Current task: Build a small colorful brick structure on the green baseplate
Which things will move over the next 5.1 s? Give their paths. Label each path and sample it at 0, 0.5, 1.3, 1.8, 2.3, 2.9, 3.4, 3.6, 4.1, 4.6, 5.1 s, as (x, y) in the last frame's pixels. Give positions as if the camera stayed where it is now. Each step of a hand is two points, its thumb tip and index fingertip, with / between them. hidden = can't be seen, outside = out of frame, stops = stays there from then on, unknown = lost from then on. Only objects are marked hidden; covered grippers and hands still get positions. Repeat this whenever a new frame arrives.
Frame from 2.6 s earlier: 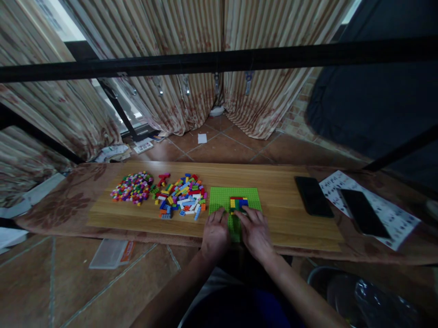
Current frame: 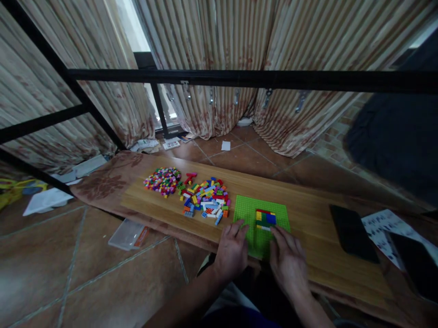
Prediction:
orange square brick: (226, 214) (226, 214) (226, 214) (226, 214) (226, 214) (224, 216) (274, 237) (270, 230) (260, 224) stops
left hand: (244, 242)/(249, 228) (254, 242)/(257, 225) (271, 251)/(269, 227) (272, 254)/(271, 230) (206, 245)/(211, 230) (197, 229)/(200, 219) (230, 246)/(236, 235) (241, 245)/(248, 233) (247, 238)/(251, 227) (248, 238)/(252, 226) (252, 239)/(259, 225)
right hand: (271, 243)/(270, 229) (283, 225)/(285, 222) (276, 226)/(277, 221) (290, 228)/(288, 221) (226, 223)/(221, 216) (224, 218)/(223, 213) (274, 242)/(273, 234) (271, 233)/(270, 228) (260, 227)/(258, 223) stops

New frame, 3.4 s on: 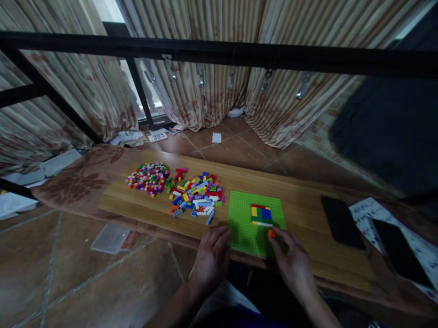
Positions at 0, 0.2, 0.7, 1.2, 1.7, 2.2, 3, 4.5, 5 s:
orange square brick: (272, 233) (268, 226) (256, 220) stops
left hand: (227, 247)/(233, 235) (238, 244)/(245, 231) (244, 236)/(248, 224) (246, 236)/(249, 223) (250, 237)/(256, 222) (252, 239)/(258, 223) (235, 234)/(241, 222) (191, 218)/(195, 211) (176, 217)/(176, 207)
right hand: (272, 239)/(270, 230) (269, 230)/(267, 224) (257, 224)/(254, 220) (257, 225)/(254, 220) (257, 226)/(253, 222) (258, 225)/(254, 222) (275, 220)/(269, 213) (214, 210)/(212, 208) (219, 196)/(218, 191)

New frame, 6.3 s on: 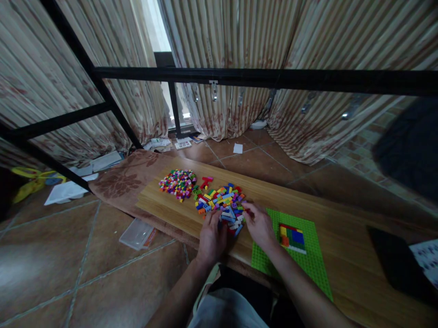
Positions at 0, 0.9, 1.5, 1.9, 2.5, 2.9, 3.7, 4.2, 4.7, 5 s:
lime green brick: hidden hidden hidden (271, 266) (303, 292) (314, 282) (302, 282) (294, 243) stops
dark blue brick: hidden hidden hidden (264, 265) (287, 289) (296, 289) (293, 290) hidden hidden hidden
left hand: (224, 224)/(225, 212) (223, 230)/(217, 210) (227, 225)/(221, 212) (267, 258)/(269, 263) (294, 281)/(289, 279) (302, 278)/(301, 286) (304, 276)/(298, 288) (279, 245)/(283, 240) (280, 251)/(290, 237) (279, 254)/(291, 240)
right hand: (245, 212)/(240, 206) (238, 208)/(233, 207) (238, 216)/(233, 208) (269, 274)/(262, 258) (298, 295)/(295, 278) (316, 296)/(316, 278) (304, 289)/(299, 272) (295, 247)/(294, 238) stops

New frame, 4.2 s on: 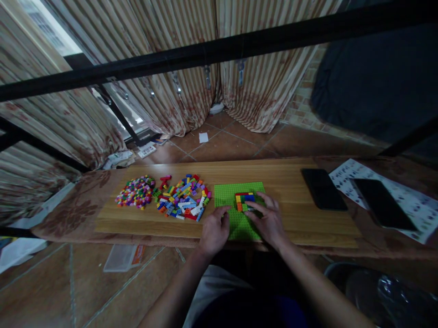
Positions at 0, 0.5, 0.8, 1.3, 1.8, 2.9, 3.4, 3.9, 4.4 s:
dark blue brick: hidden hidden hidden hidden hidden (263, 223) (267, 212) (256, 206) (270, 204)
left hand: (229, 215)/(234, 209) (235, 219)/(242, 204) (236, 221)/(244, 206) (237, 220)/(244, 207) (232, 217)/(241, 203) (240, 224)/(243, 208) (238, 223)/(248, 206) (240, 223)/(247, 208) (237, 219)/(245, 202)
right hand: (247, 211)/(245, 203) (247, 210)/(245, 203) (247, 209)/(244, 203) (247, 209)/(244, 204) (251, 210)/(250, 200) (263, 229)/(261, 220) (268, 217)/(267, 211) (259, 210)/(258, 205) (272, 209)/(269, 200)

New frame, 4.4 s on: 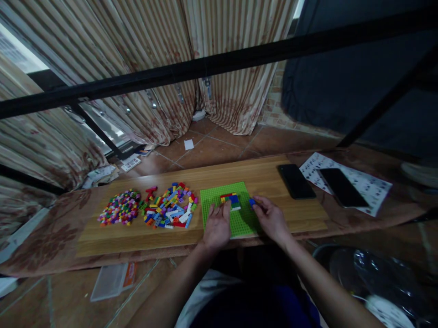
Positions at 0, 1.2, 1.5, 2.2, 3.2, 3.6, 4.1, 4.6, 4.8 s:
dark blue brick: (252, 201) (241, 215) (236, 206) (238, 198) (217, 193) (196, 204) hidden hidden hidden
left hand: (224, 220)/(230, 203) (229, 225)/(233, 226) (221, 222)/(223, 213) (220, 219)/(222, 211) (203, 229)/(207, 222) (185, 231)/(189, 225) (164, 233)/(169, 229) stops
right hand: (254, 205)/(251, 198) (243, 221)/(238, 212) (237, 210)/(233, 201) (238, 202)/(236, 194) (212, 197)/(209, 195) (193, 207)/(189, 205) (180, 203)/(177, 202) (167, 196)/(166, 194) (171, 192)/(171, 190)

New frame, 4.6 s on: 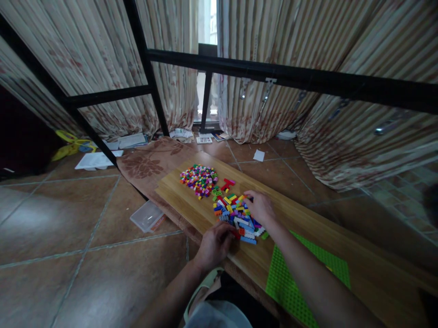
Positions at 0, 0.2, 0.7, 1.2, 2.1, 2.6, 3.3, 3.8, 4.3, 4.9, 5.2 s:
small orange brick: hidden (255, 199) (252, 227) (252, 255) hidden hidden hidden hidden hidden hidden hidden
small yellow brick: hidden hidden hidden hidden (246, 240) (254, 247) (255, 251) (250, 248) (246, 245) stops
left hand: (231, 236)/(239, 236) (231, 235)/(238, 235) (243, 235)/(244, 227) (248, 257)/(254, 258) (251, 243)/(249, 240) (260, 251)/(256, 250) (261, 257)/(258, 256) (252, 249)/(260, 250) (239, 223)/(245, 218) (238, 208)/(242, 203) (234, 220)/(240, 216)
right hand: (246, 198)/(243, 195) (255, 200)/(252, 196) (255, 230)/(250, 222) (253, 258)/(248, 248) (267, 250)/(265, 238) (259, 253)/(253, 251) (258, 254)/(252, 256) (259, 253)/(255, 253) (266, 252)/(260, 245) (269, 250)/(262, 246) (251, 229)/(249, 227)

